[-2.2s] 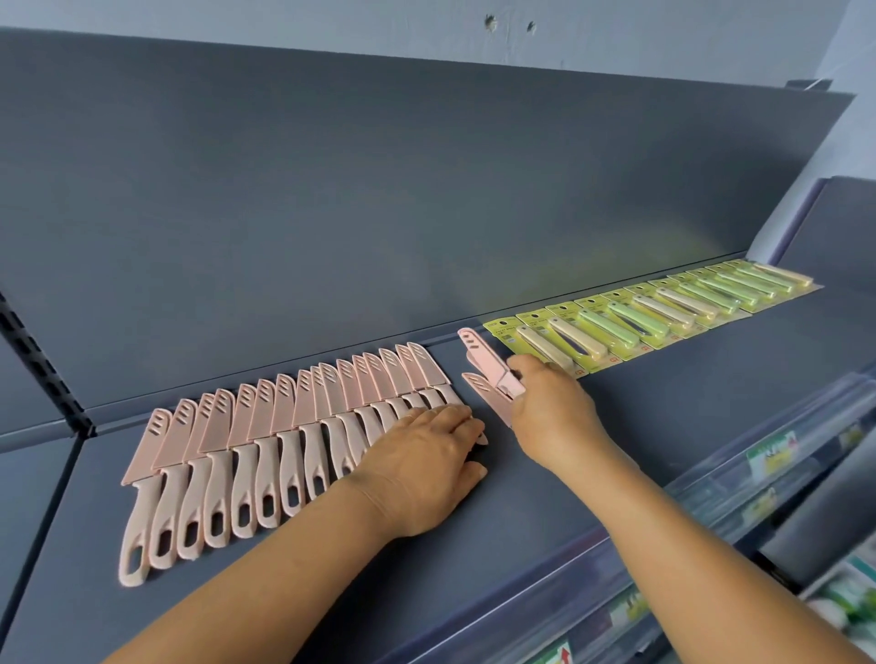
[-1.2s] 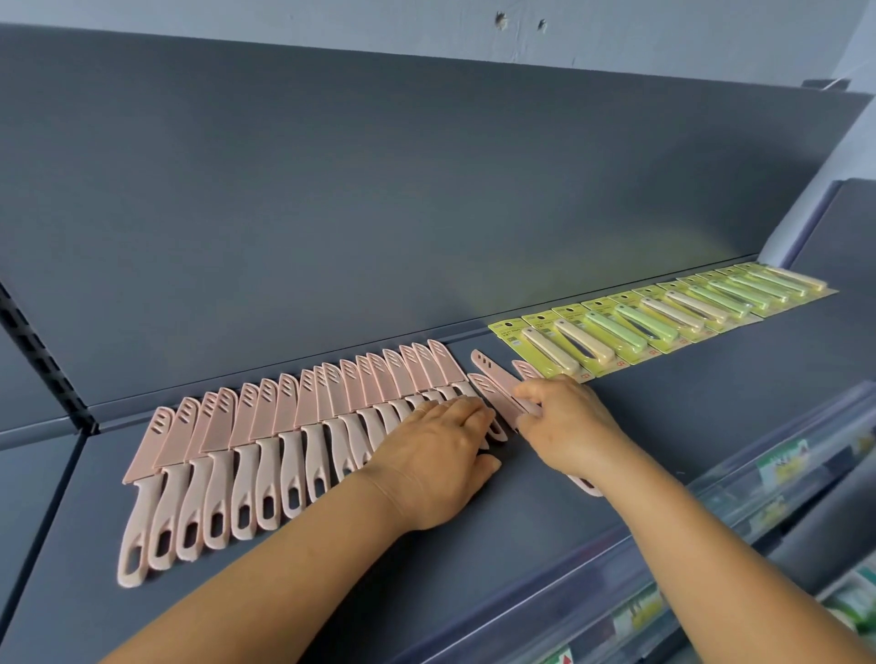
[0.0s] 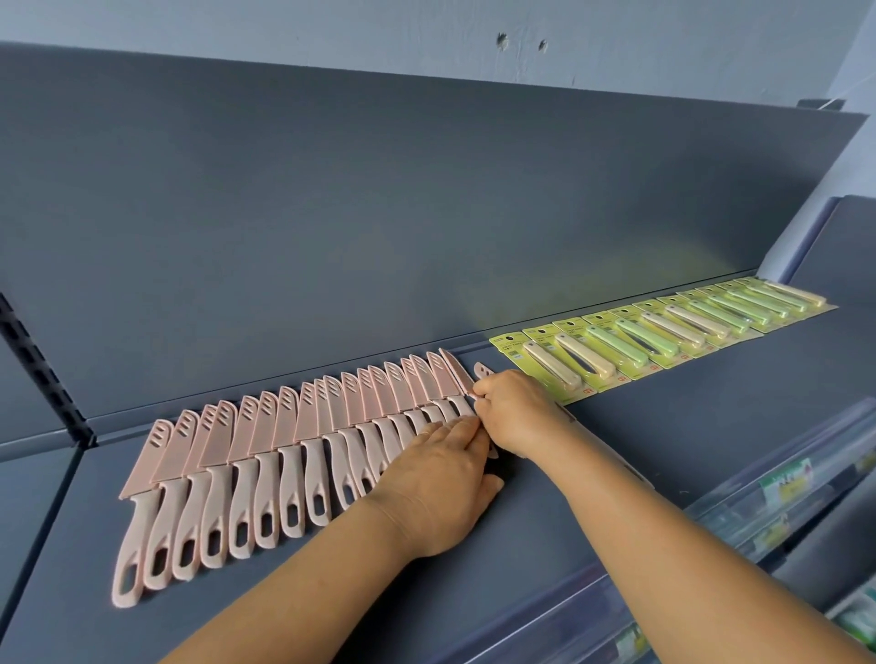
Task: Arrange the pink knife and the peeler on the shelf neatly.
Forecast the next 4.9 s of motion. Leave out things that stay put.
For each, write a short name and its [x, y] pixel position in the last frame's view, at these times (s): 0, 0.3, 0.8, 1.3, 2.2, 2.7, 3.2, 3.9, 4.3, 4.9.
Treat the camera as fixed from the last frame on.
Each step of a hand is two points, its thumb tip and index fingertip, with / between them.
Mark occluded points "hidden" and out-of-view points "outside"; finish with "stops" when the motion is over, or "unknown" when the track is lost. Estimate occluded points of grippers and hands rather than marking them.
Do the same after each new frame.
pink sheathed knife: [509, 395] [504, 391] [523, 404] [491, 384] stops
pink sheathed knife: [551, 409] [551, 409] [551, 408] [547, 404] [540, 398] [548, 417] [506, 388] stops
left hand: [500, 469]/[497, 416] [504, 466]/[504, 407] [520, 467]/[518, 437] [517, 467]/[513, 424] [520, 463]/[521, 403] [533, 463]/[533, 419] [517, 443]/[506, 400] [514, 435]/[501, 412] [526, 443]/[523, 411] [525, 444]/[518, 407]
right hand: [483, 397]/[480, 404] [512, 385]/[504, 392] [553, 431]/[541, 413] [523, 401]/[503, 379] [544, 404]/[523, 380] [566, 430]/[557, 417] [515, 395]/[510, 398] [517, 402]/[492, 383] [523, 402]/[497, 375] [531, 406]/[500, 385]

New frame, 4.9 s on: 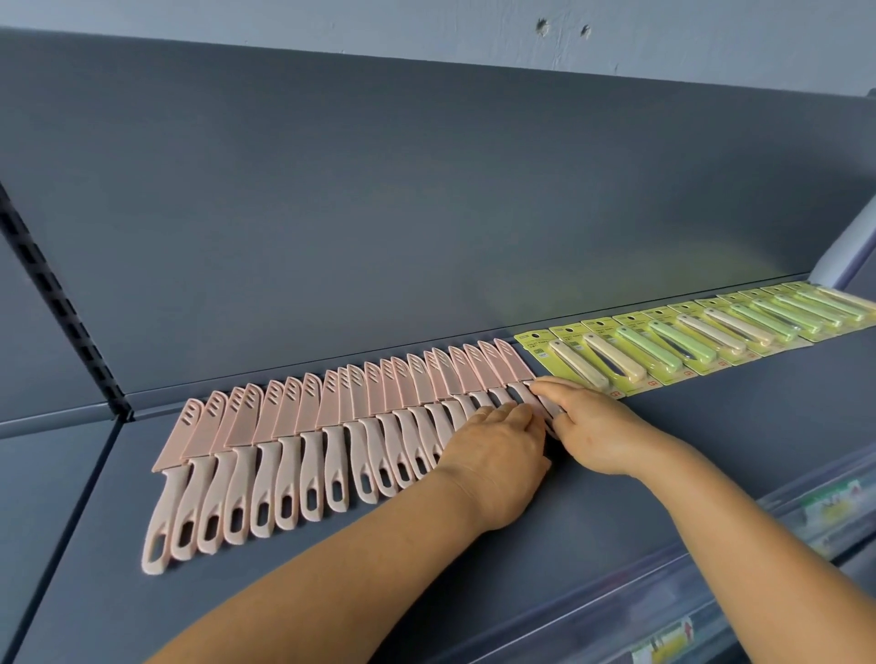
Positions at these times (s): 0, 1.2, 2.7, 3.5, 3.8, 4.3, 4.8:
left hand: [546, 446]/[541, 408] outside outside outside outside outside outside
right hand: [555, 407]/[523, 384] outside outside outside outside outside outside

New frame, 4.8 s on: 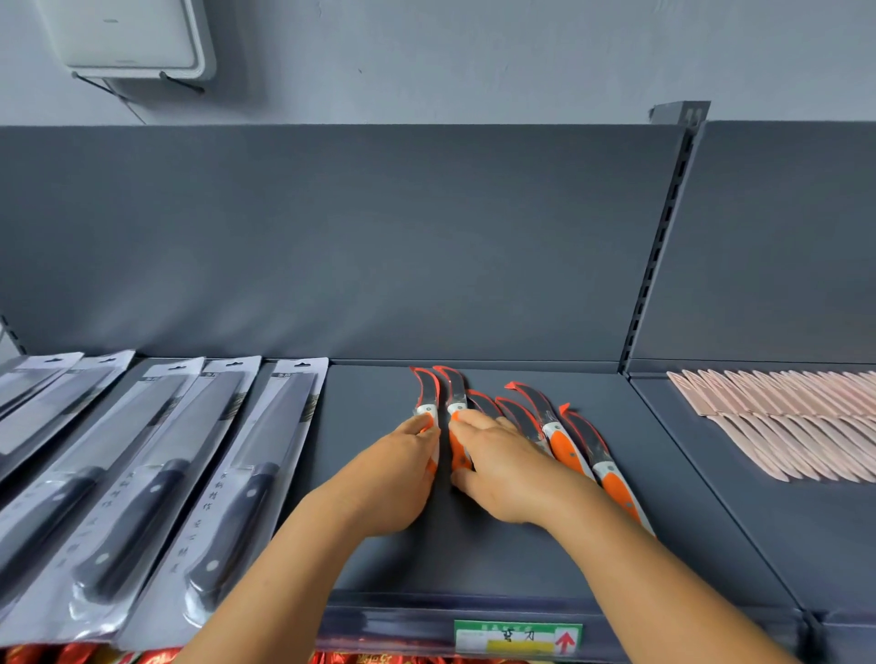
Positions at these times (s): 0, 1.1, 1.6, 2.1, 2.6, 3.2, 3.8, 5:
orange curved knife: [531, 431] [533, 431] [523, 412] stops
orange curved knife: [554, 433] [554, 433] [554, 433] [554, 433] [560, 441] [567, 428] [562, 409] [550, 420]
orange curved knife: [606, 471] [606, 471] [606, 471] [606, 471] [606, 471] [620, 462] [595, 416] [586, 415]
left hand: [432, 445]/[439, 448] [512, 469]/[506, 458] [507, 448]/[499, 439] [485, 455]/[488, 432] [530, 456]/[534, 427] [576, 478]/[589, 459] [571, 459]/[584, 432] [131, 535]/[147, 457]
right hand: [454, 464]/[457, 450] [528, 468]/[515, 424] [521, 443]/[514, 430] [524, 446]/[518, 425] [557, 439]/[540, 405] [624, 511]/[599, 457] [599, 455]/[581, 411] [150, 543]/[165, 465]

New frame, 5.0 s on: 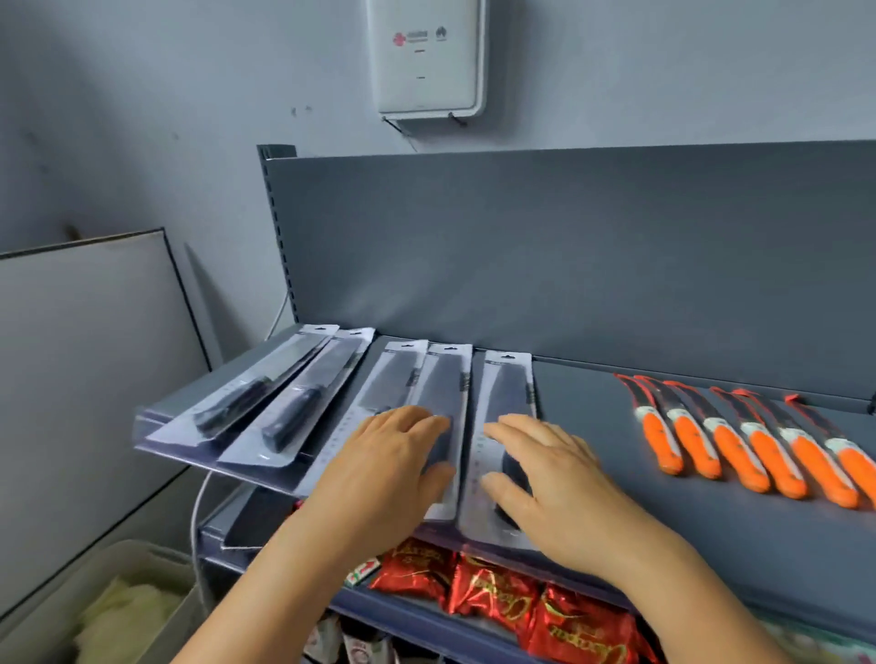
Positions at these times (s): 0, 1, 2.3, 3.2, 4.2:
packaged black-handled knife: [438, 418] [438, 418] [438, 418] [400, 418] [385, 416]
packaged black-handled knife: [372, 408] [372, 408] [372, 408] [338, 407] [291, 397]
packaged black-handled knife: [309, 393] [283, 388] [269, 389] stops
packaged black-handled knife: [253, 383] [245, 368] [230, 376] stops
left hand: [458, 454]/[457, 401] [232, 414]/[240, 385] [227, 417]/[234, 354] [321, 481]/[339, 428] [339, 487]/[361, 409]
right hand: [477, 462]/[472, 409] [246, 455]/[262, 402] [244, 413]/[273, 357] [352, 466]/[371, 417] [391, 443]/[404, 395]

